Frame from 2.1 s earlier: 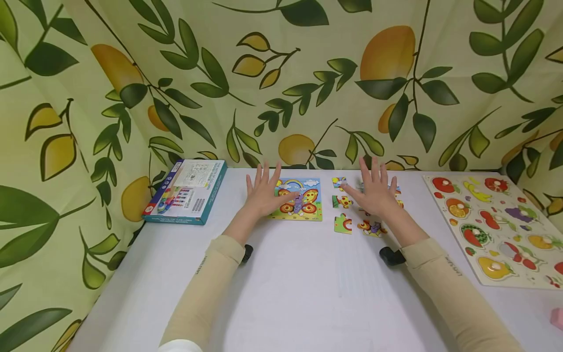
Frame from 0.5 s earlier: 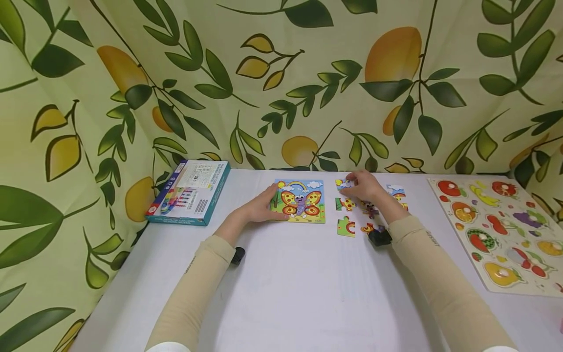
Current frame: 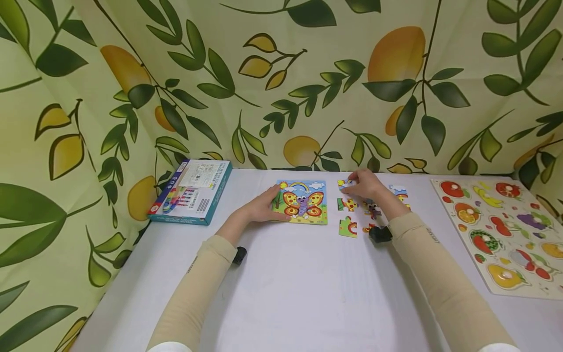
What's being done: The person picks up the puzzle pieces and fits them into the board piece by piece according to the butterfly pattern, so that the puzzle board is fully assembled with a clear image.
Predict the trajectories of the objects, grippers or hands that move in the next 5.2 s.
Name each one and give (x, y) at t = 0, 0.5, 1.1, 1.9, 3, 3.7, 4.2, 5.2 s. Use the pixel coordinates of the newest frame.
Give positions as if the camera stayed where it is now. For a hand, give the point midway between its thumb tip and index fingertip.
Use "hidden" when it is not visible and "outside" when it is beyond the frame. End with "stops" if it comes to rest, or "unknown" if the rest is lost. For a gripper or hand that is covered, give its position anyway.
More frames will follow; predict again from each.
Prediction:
sun corner puzzle piece: (344, 184) (344, 183) (345, 183) (286, 187) stops
right hand: (350, 184) (350, 185) (351, 179) (296, 184) (291, 200) (291, 200) (303, 188) (385, 191)

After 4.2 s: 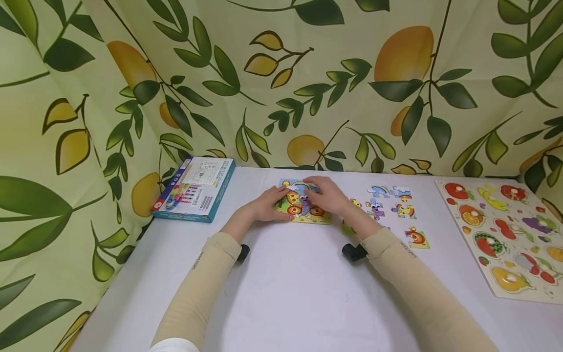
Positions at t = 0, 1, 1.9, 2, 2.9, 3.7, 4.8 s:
blue rainbow puzzle piece: (379, 192) (378, 192) (348, 180) (343, 181) (301, 188) stops
right hand: (307, 187) (389, 191) (362, 177) unknown

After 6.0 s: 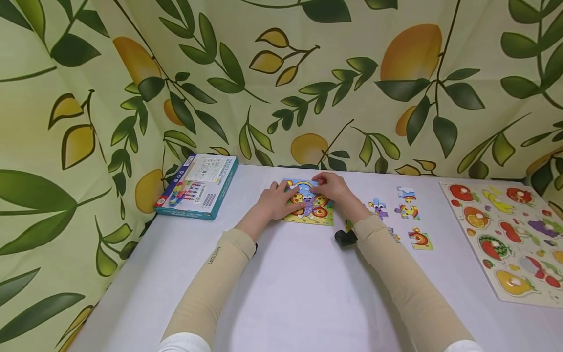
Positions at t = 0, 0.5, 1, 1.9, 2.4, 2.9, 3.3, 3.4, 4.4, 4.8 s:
cloud corner puzzle piece: (406, 193) (406, 193) (406, 193) (407, 192) (395, 187) (333, 185) (324, 187) stops
right hand: (315, 185) (316, 185) (324, 178) (415, 194) (408, 181) (346, 181) (334, 183) stops

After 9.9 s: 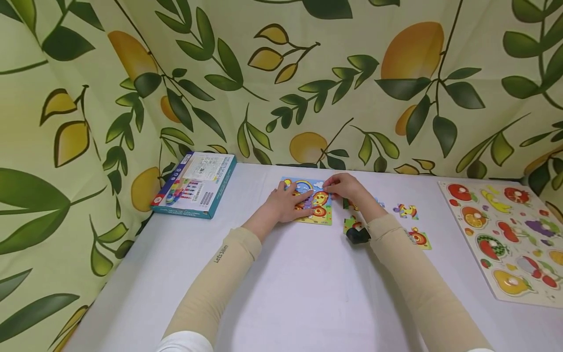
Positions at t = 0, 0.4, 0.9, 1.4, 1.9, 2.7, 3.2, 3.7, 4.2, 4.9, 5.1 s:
green and yellow wing puzzle piece: (348, 204) (348, 204) (348, 204) (348, 204) (348, 204) (354, 204) (355, 204) (329, 191) (291, 199) stops
left hand: (316, 202) (316, 202) (316, 201) (315, 201) (313, 196) (297, 194) (289, 202) (289, 203) unknown
right hand: (327, 188) (325, 188) (327, 189) (327, 190) (329, 188) (363, 203) (365, 207) (340, 193) (302, 197) stops

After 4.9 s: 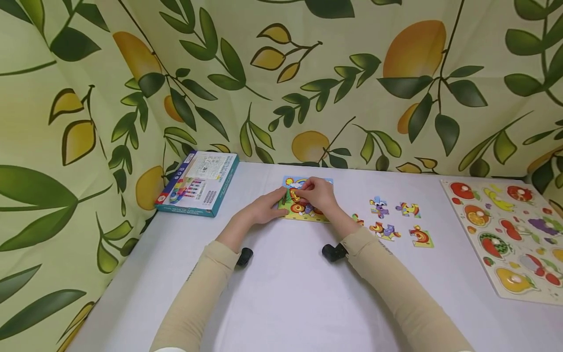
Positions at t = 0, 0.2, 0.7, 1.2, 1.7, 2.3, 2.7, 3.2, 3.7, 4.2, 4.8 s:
right hand: (302, 192) (301, 192) (300, 193) (300, 193) (300, 192) (300, 192) (300, 193) (300, 194) (299, 194) (304, 189) (380, 192)

